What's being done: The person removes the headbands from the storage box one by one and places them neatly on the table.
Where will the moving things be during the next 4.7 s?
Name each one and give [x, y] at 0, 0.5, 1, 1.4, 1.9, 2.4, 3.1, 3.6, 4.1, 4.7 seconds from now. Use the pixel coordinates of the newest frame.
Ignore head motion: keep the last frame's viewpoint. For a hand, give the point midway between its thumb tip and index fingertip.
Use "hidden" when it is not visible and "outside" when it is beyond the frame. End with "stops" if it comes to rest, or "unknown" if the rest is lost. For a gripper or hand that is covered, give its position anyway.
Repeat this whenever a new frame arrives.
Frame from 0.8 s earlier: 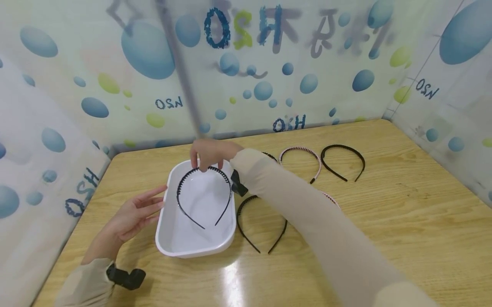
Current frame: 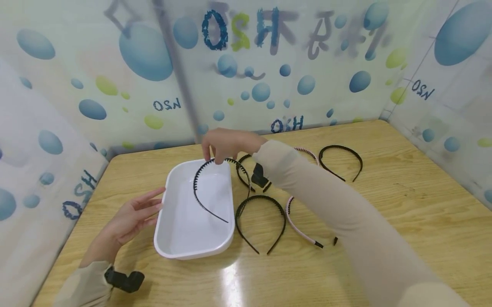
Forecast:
black toothed headband: [221, 188] [242, 185] [262, 185] [278, 184] [296, 179] [319, 178] [342, 186] [355, 194] [364, 203] [367, 208]
right hand: [208, 161] [229, 158] [247, 160] [262, 160] [280, 155] [304, 155] [329, 161] [342, 169] [348, 179] [350, 184]

